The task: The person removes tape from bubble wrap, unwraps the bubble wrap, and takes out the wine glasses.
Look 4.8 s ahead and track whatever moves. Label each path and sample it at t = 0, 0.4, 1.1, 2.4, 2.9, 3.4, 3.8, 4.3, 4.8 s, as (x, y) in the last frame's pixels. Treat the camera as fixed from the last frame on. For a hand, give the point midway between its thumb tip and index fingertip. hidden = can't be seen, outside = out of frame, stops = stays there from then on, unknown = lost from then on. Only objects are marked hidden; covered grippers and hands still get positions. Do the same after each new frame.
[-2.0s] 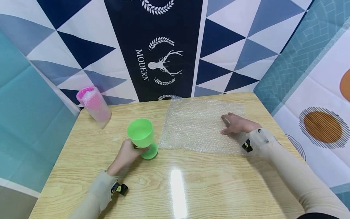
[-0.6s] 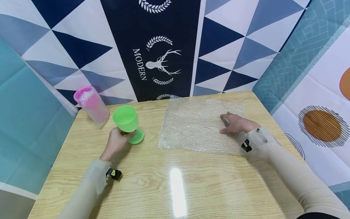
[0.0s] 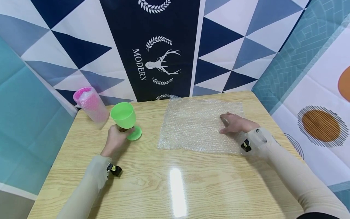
green plastic goblet: (125, 119) (124, 117) (122, 114) (121, 109) (121, 108) (121, 107) (120, 106) (120, 103) (119, 101)
left hand: (138, 127) (136, 125) (133, 122) (133, 117) (133, 115) (133, 115) (133, 114) (132, 111) (131, 109)

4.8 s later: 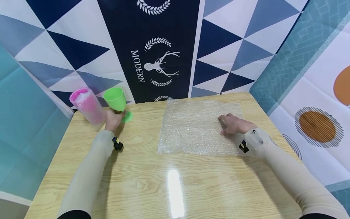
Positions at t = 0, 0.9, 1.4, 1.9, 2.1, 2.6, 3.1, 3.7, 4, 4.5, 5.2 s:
left hand: (129, 111) (128, 109) (128, 108) (127, 107) (127, 107) (126, 106) (127, 108) (127, 113) (133, 117) (153, 127) (173, 141)

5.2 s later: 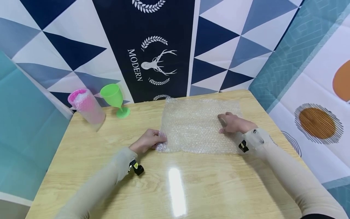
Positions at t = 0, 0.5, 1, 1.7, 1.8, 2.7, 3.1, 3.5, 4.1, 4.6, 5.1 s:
clear bubble wrap sheet: (201, 125) (201, 125) (201, 125) (201, 125) (201, 125) (203, 127) (203, 127) (204, 128) (207, 126) (212, 124) (216, 123)
left hand: (171, 140) (173, 140) (172, 139) (171, 140) (171, 140) (171, 140) (171, 140) (170, 139) (171, 138) (177, 138) (184, 138)
right hand: (224, 123) (227, 123) (241, 123) (253, 135) (254, 137) (250, 141) (250, 140) (250, 141) (255, 137) (259, 133) (264, 130)

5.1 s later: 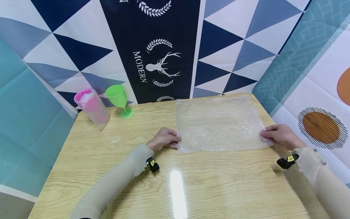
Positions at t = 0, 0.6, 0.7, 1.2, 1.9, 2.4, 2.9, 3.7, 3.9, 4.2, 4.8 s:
clear bubble wrap sheet: (219, 125) (225, 122) (226, 122) (230, 121) stops
left hand: (186, 139) (193, 138) (195, 138) (199, 139) (200, 138) (199, 137) (198, 135) (179, 129) (175, 128) (171, 129) (160, 135)
right hand: (267, 133) (271, 131) (272, 130) (275, 128) (276, 126) (278, 124) (279, 122) (255, 122) (246, 123) (233, 125) (215, 130)

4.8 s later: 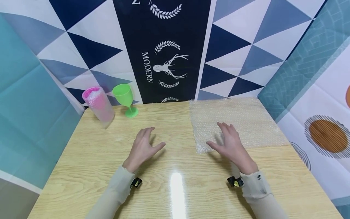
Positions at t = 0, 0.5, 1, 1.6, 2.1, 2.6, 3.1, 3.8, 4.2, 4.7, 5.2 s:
pink goblet in bubble wrap: (99, 106) (99, 106) (99, 106) (99, 106) (99, 106) (99, 106) (99, 106) (100, 106) (100, 106) (100, 109) (102, 114)
left hand: (165, 135) (158, 137) (147, 135) (132, 127) (117, 117) (107, 107) (97, 98) (94, 93) (95, 93) (98, 97) (101, 102)
right hand: (219, 133) (207, 138) (200, 143) (192, 142) (191, 140) (188, 137) (184, 137) (177, 136) (176, 140) stops

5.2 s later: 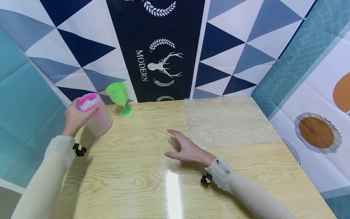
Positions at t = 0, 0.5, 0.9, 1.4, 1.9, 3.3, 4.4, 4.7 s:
pink goblet in bubble wrap: (96, 114) (100, 121) (108, 127) (127, 131) (146, 135) (165, 141) stops
left hand: (94, 101) (99, 108) (109, 114) (130, 120) (149, 127) (166, 134) (162, 139) (165, 141)
right hand: (173, 141) (179, 139) (181, 135) (178, 127) (171, 128) (170, 130) (172, 130) (176, 128)

